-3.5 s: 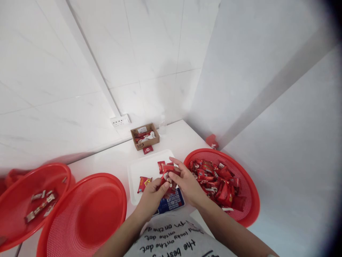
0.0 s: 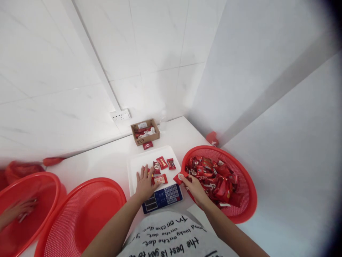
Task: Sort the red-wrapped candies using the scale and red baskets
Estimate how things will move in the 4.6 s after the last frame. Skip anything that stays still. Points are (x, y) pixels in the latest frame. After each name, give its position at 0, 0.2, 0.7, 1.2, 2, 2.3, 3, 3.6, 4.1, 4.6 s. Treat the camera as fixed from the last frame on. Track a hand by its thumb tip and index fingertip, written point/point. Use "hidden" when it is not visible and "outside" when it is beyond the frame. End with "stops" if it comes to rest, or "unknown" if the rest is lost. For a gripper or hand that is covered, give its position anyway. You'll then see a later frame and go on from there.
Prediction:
red plastic mesh basket: (82, 223) (82, 223) (82, 223) (87, 217) (97, 175) stops
small dark red candy with white emblem: (157, 168) (157, 168) (157, 168) (157, 168) (157, 168) (157, 168) (157, 168) (157, 168) (161, 170) (132, 167)
red packet with yellow and purple print: hidden hidden (152, 169) (146, 170) (146, 170) (150, 169) (118, 165) stops
red packet with beige label: (160, 180) (160, 180) (154, 182) (150, 183) (150, 183) (150, 183) (153, 184) (134, 180) (120, 178) (120, 178)
left hand: (159, 182)/(152, 167) (163, 182)/(157, 163) (155, 183)/(151, 164) (129, 189)/(118, 179) (132, 182)/(133, 170) (150, 174)/(150, 164) (150, 182)/(154, 173) (128, 167)/(130, 163) (161, 174)/(164, 166) (122, 163)/(123, 158)

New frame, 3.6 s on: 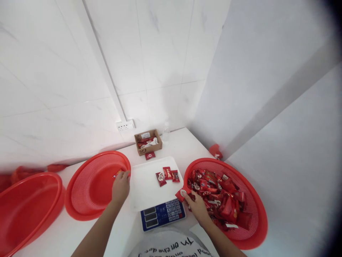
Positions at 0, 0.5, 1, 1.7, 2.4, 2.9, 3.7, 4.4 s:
red packet with round white label: (182, 193) (182, 194) (182, 193) (182, 194) (174, 197) (158, 182) stops
small dark red candy with white emblem: (161, 178) (163, 182) (133, 177) (101, 171) stops
red packet with beige label: (134, 192) (120, 188) stops
small red candy with gold lettering: (167, 173) (167, 173) (167, 173) (167, 172) (141, 184) (125, 186) (104, 189) (104, 189)
small maroon candy: (175, 176) (175, 176) (175, 176) (174, 178) (141, 192) (128, 187) (112, 179) (112, 179)
dark red packet with white print: hidden hidden hidden hidden hidden (172, 189) (166, 184) (166, 184)
left hand: (129, 177)/(132, 172) (163, 186)/(166, 178) (124, 173)/(125, 167) (176, 184)/(177, 175) (142, 180)/(144, 181) (122, 184)/(117, 178) (157, 205)/(156, 193) (157, 201)/(157, 191)
right hand: (182, 192)/(183, 196) (183, 192)/(184, 197) (183, 190)/(186, 198) (183, 191)/(185, 197) (173, 195)/(177, 201) (168, 186)/(171, 174) (201, 187)/(203, 176) (223, 194)/(217, 182)

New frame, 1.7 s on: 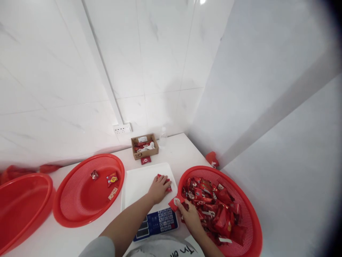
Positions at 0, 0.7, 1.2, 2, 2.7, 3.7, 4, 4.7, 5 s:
red packet with round white label: (176, 203) (167, 206) (152, 188) stops
small red candy with gold lettering: (161, 178) (135, 190) (119, 191) (96, 193) stops
small maroon candy: (168, 186) (134, 199) (121, 192) (106, 183) stops
dark red packet with white print: hidden hidden (166, 196) (160, 191) stops
large red packet with yellow patch: hidden hidden hidden hidden hidden hidden (168, 206) (143, 214) (137, 224)
left hand: (170, 192)/(172, 182) (136, 185)/(137, 187) (114, 189)/(110, 182) (149, 213)/(149, 200) (149, 209)/(149, 198) (151, 210)/(152, 201) (161, 212)/(163, 196) (139, 216)/(143, 224) (135, 228)/(138, 234)
right hand: (176, 200)/(178, 207) (165, 203)/(169, 210) (162, 194)/(165, 181) (195, 196)/(198, 184) (217, 205)/(212, 191) unknown

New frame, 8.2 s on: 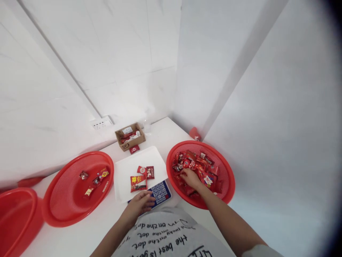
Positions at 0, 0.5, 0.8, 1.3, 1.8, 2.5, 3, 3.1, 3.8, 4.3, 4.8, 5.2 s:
small crimson candy with white lettering: hidden (167, 183) (161, 186) (163, 189) (163, 192) (159, 191) (158, 188) (158, 189) (159, 191) (161, 181) (159, 183) (157, 178)
red packet with gold print: hidden (173, 191) (171, 201) (169, 207) (168, 211) (168, 210) (170, 207) (171, 208) (168, 211) (170, 200) (166, 203) (166, 198)
left hand: (151, 193)/(152, 193) (164, 190)/(166, 189) (162, 187)/(160, 191) (164, 194)/(162, 194) (160, 199)/(157, 201) (161, 198)/(158, 200) (160, 192)/(157, 194) (160, 192)/(157, 193) (156, 195)/(157, 198) (160, 183)/(159, 186) (159, 185)/(159, 188) (157, 179)/(157, 183)
right hand: (182, 174)/(180, 174) (171, 172)/(169, 178) (163, 181)/(164, 189) (157, 193)/(163, 200) (156, 194)/(159, 202) (158, 192)/(162, 200) (159, 189)/(164, 196) (161, 192)/(164, 196) (160, 194)/(162, 199) (163, 185)/(165, 187) (160, 189)/(162, 192) (158, 182)/(160, 185)

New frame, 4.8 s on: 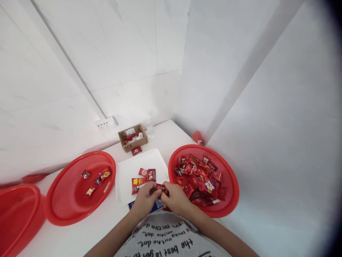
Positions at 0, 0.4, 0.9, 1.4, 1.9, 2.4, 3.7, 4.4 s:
small crimson candy with white lettering: (160, 187) (159, 181) (158, 181) (154, 186) (153, 187) (157, 187) (159, 185) (158, 182)
left hand: (161, 189)/(161, 192) (159, 183)/(159, 186) (162, 185)/(162, 179) (159, 189)/(159, 190) (159, 186)/(157, 192) (160, 182)/(155, 197) (160, 184)/(157, 193) (158, 182)/(162, 182)
right hand: (161, 192)/(164, 196) (160, 186)/(162, 189) (164, 187)/(162, 189) (162, 191)/(161, 192) (159, 191)/(159, 195) (156, 192)/(157, 197) (159, 188)/(165, 195) (163, 185)/(165, 189)

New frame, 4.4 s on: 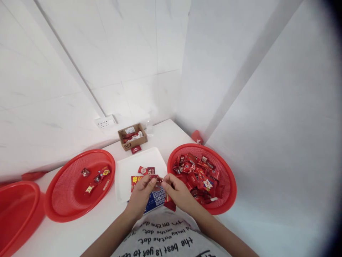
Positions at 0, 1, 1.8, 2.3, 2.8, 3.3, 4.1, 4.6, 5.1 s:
small crimson candy with white lettering: (157, 179) (138, 175) (142, 175) (155, 182) (156, 182) (153, 181) (159, 178) (159, 179) (163, 171)
red packet with gold print: (170, 203) (169, 207) (169, 206) (166, 205) (168, 205) (165, 203) (162, 197) (160, 194) (158, 189)
left hand: (157, 178)/(161, 179) (145, 173)/(144, 179) (146, 173)/(151, 174) (156, 178)/(160, 172) (154, 176)/(164, 175) (157, 183)/(157, 186) (162, 187)/(162, 179) (162, 184)/(161, 178) (158, 188)/(159, 187)
right hand: (162, 182)/(163, 186) (158, 188)/(159, 194) (159, 187)/(159, 195) (156, 187)/(152, 190) (157, 187)/(165, 196) (156, 185)/(155, 182) (160, 179)/(160, 180) (160, 179)/(158, 178) (165, 171)/(165, 170)

